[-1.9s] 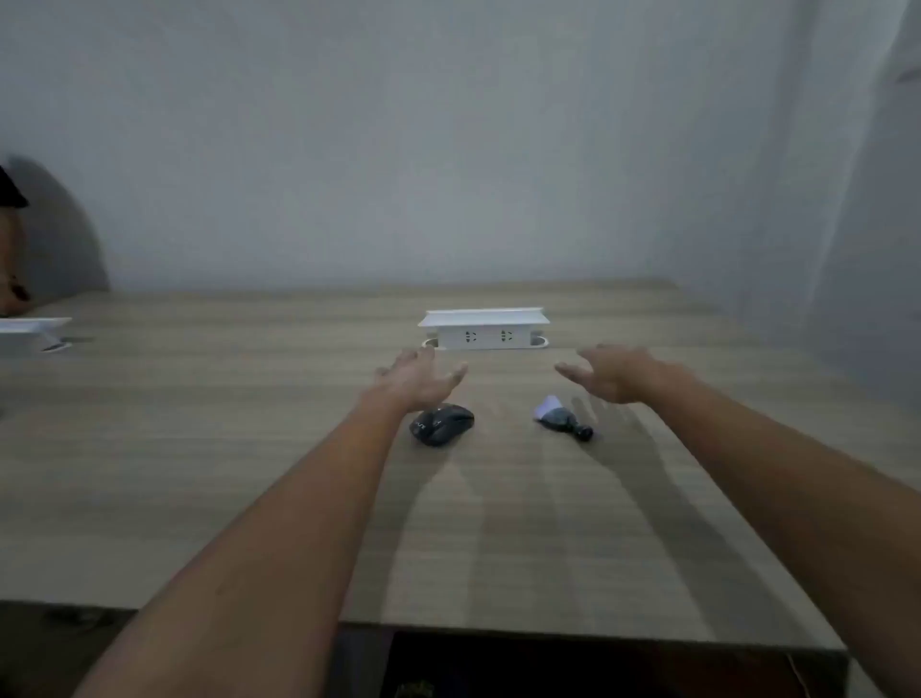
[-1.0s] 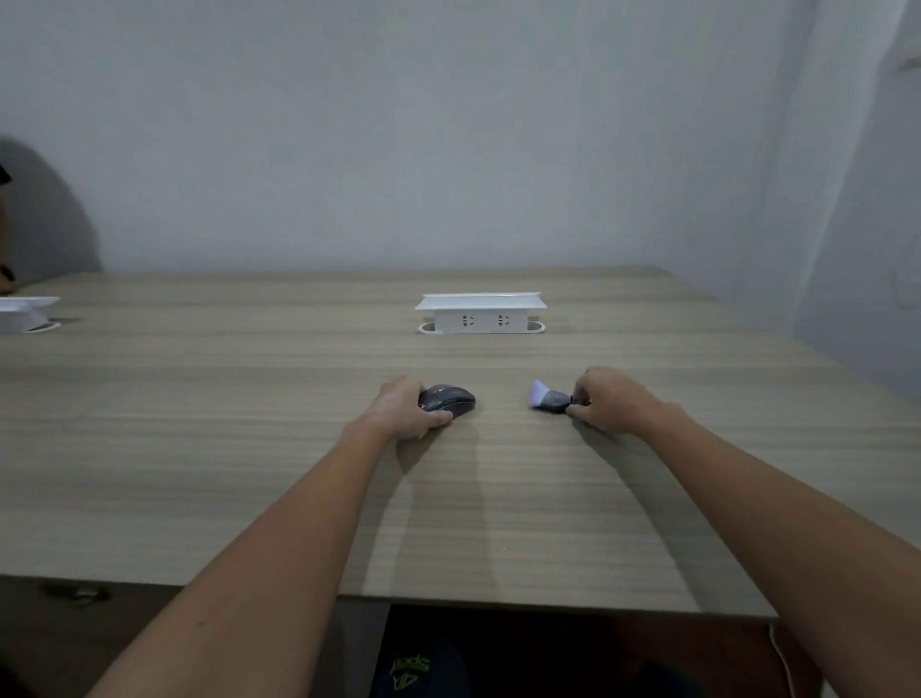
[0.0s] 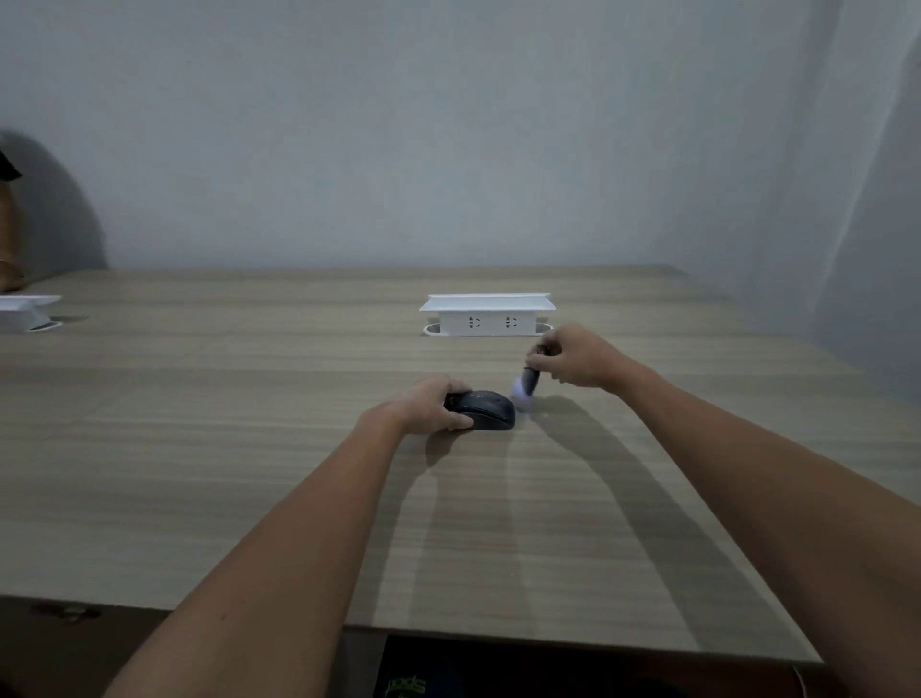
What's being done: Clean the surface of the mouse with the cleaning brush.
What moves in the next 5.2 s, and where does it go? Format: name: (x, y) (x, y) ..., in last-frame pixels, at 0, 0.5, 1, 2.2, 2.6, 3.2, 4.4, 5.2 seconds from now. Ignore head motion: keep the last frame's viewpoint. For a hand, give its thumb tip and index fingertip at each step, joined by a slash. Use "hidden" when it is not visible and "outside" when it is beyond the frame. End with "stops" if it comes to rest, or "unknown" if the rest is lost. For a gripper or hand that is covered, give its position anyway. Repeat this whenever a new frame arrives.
black cleaning brush with pale purple bristles: (531, 379) (526, 380) (504, 376) (526, 387) (531, 377) (525, 373) (516, 371) (516, 367)
left hand: (468, 423)/(470, 413) (474, 424)/(471, 410) (480, 421)/(473, 409) (488, 419)/(468, 410) (488, 420)/(469, 412) (483, 420)/(473, 412) (487, 417)/(474, 408) (495, 416)/(472, 406)
right hand: (531, 360)/(535, 371) (526, 365)/(529, 374) (511, 359)/(520, 370) (535, 375)/(541, 384) (537, 368)/(543, 377) (528, 361)/(538, 373) (528, 361)/(534, 375) (513, 360)/(526, 368)

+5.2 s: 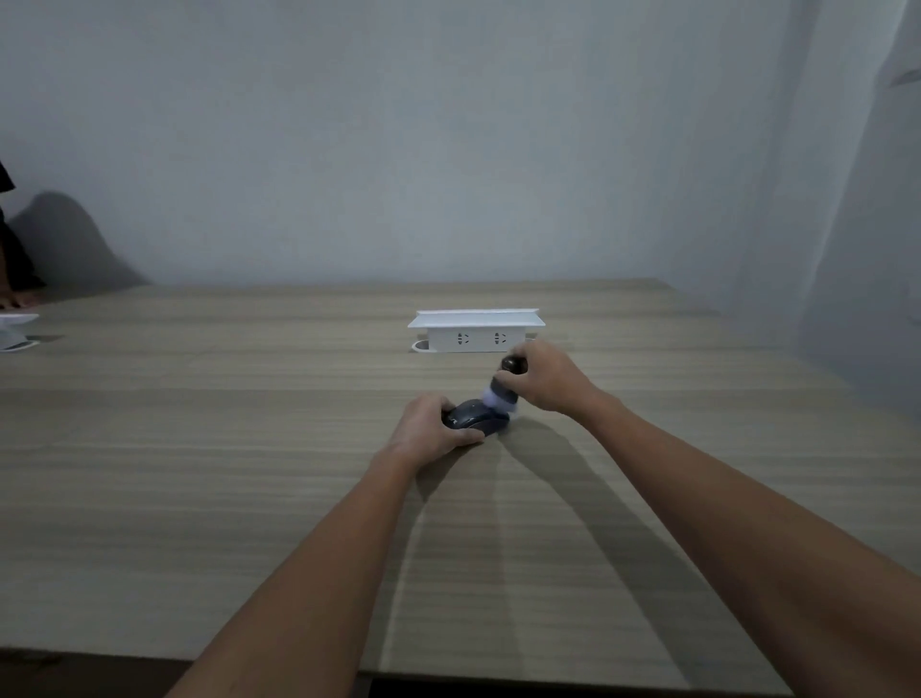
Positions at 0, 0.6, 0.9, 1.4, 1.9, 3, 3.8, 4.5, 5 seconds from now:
black cleaning brush with pale purple bristles: (505, 386) (494, 381) (488, 376) (498, 382) (479, 384) (484, 396) (509, 394) (507, 406) (520, 407)
left hand: (484, 436)/(462, 426) (484, 436)/(465, 419) (482, 436)/(466, 422) (481, 438)/(466, 420) (479, 437)/(468, 419) (482, 438)/(463, 427) (485, 438)/(458, 430) (462, 409)/(465, 402) (464, 409)/(461, 400)
right hand: (502, 379)/(516, 386) (494, 375)/(511, 383) (488, 369)/(506, 376) (487, 372)/(497, 380) (482, 377)/(492, 385) (488, 389)/(500, 394) (505, 389)/(510, 394) (513, 397)/(522, 408) (516, 400)/(524, 403)

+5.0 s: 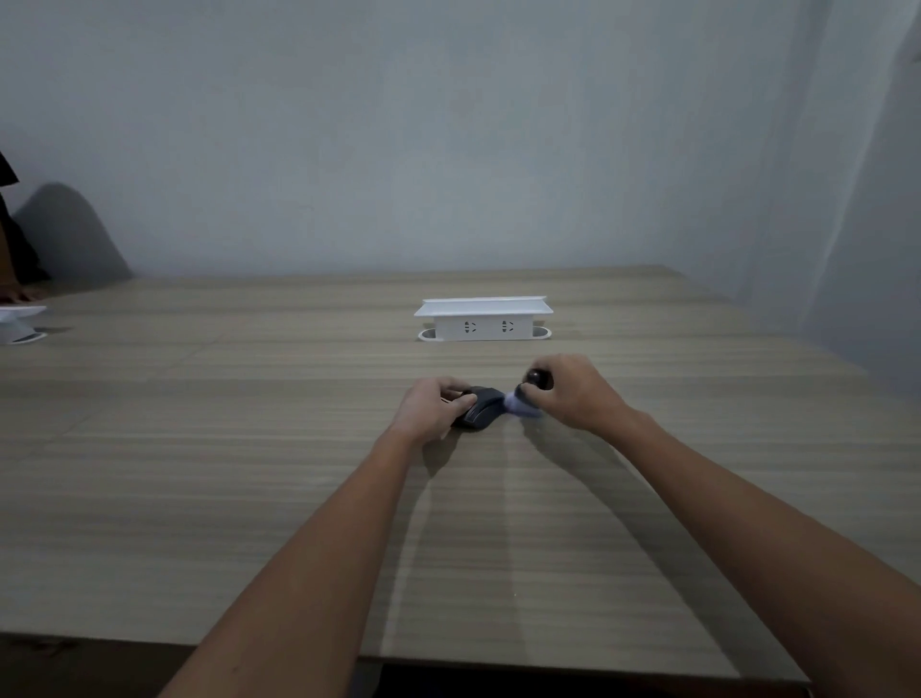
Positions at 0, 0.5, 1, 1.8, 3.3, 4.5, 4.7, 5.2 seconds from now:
black computer mouse: (479, 407) (475, 405) (479, 407) (476, 407) (497, 417) stops
black cleaning brush with pale purple bristles: (528, 394) (504, 402) (528, 387) (514, 400) (529, 385) (535, 383) (557, 391) (522, 380)
left hand: (472, 397)/(468, 388) (472, 396)/(471, 388) (474, 396)/(471, 387) (474, 394)/(472, 385) (494, 431)/(498, 392) (498, 437)/(485, 408) stops
right hand: (524, 387)/(532, 391) (506, 388)/(517, 398) (523, 377)/(530, 386) (515, 384)/(528, 398) (533, 370)/(549, 386) (535, 370)/(541, 379) (548, 376)/(556, 384) (522, 369)/(529, 377)

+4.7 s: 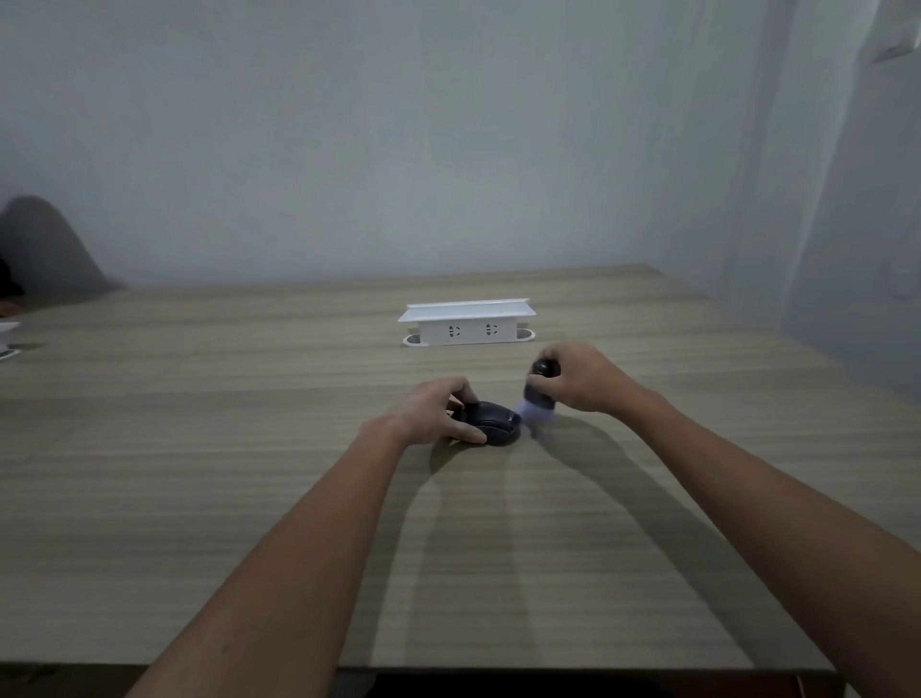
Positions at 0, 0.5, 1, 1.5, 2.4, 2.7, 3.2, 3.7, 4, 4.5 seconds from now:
black cleaning brush with pale purple bristles: (540, 393) (505, 383) (519, 384) (548, 396) (523, 397) (531, 395) (512, 407) (529, 395) (535, 394) (513, 418)
left hand: (482, 440)/(471, 410) (483, 441)/(473, 409) (485, 440)/(472, 410) (488, 440)/(471, 411) (479, 402)/(475, 400) (472, 408)/(473, 407) (476, 406)/(470, 406) stops
right hand: (530, 378)/(538, 386) (504, 372)/(511, 379) (514, 371)/(527, 379) (542, 386)/(548, 393) (524, 384)/(524, 387) (528, 384)/(532, 387) (514, 396)/(514, 401) (526, 382)/(531, 385) (531, 383)/(535, 385) (510, 403)/(513, 409)

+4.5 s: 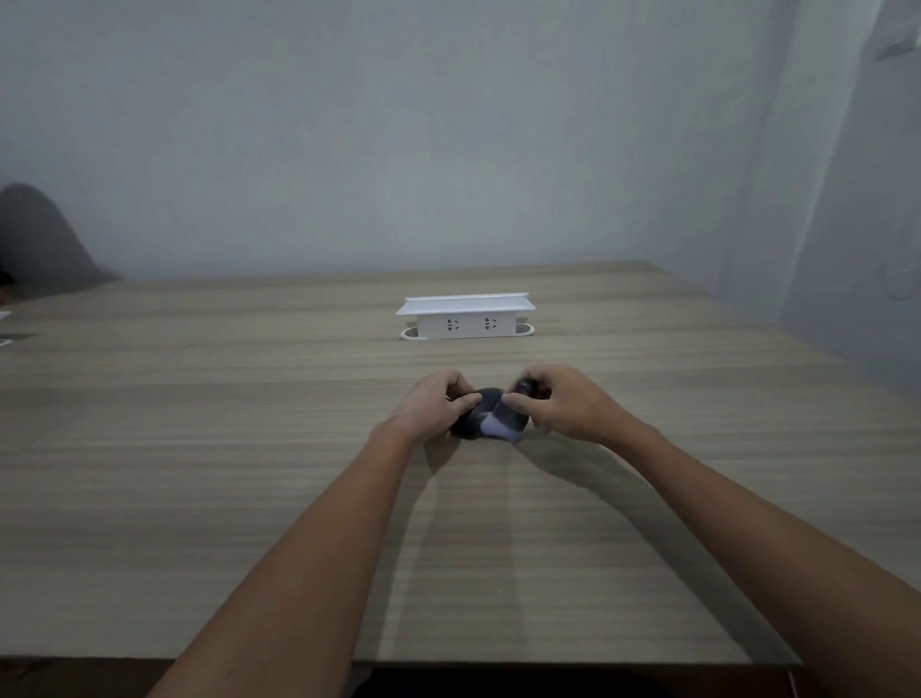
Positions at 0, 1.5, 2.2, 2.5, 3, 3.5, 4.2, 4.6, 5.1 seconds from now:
black cleaning brush with pale purple bristles: (512, 412) (514, 398) (537, 408) (514, 414) (512, 419) (530, 410) (522, 419) (527, 409) (546, 402)
left hand: (478, 396)/(469, 400) (478, 396)/(470, 398) (489, 391)/(490, 389) (490, 391)/(493, 398) (490, 391)/(491, 400) (490, 391)/(486, 403) (444, 409)/(493, 401) (468, 425)/(491, 396) (476, 429)/(487, 395)
right hand: (510, 397)/(513, 403) (513, 382)/(522, 390) (531, 394)/(540, 401) (512, 398)/(518, 403) (506, 418)/(507, 417) (518, 411)/(524, 408) (519, 420)/(519, 418) (528, 404)/(529, 405) (539, 393)/(541, 395)

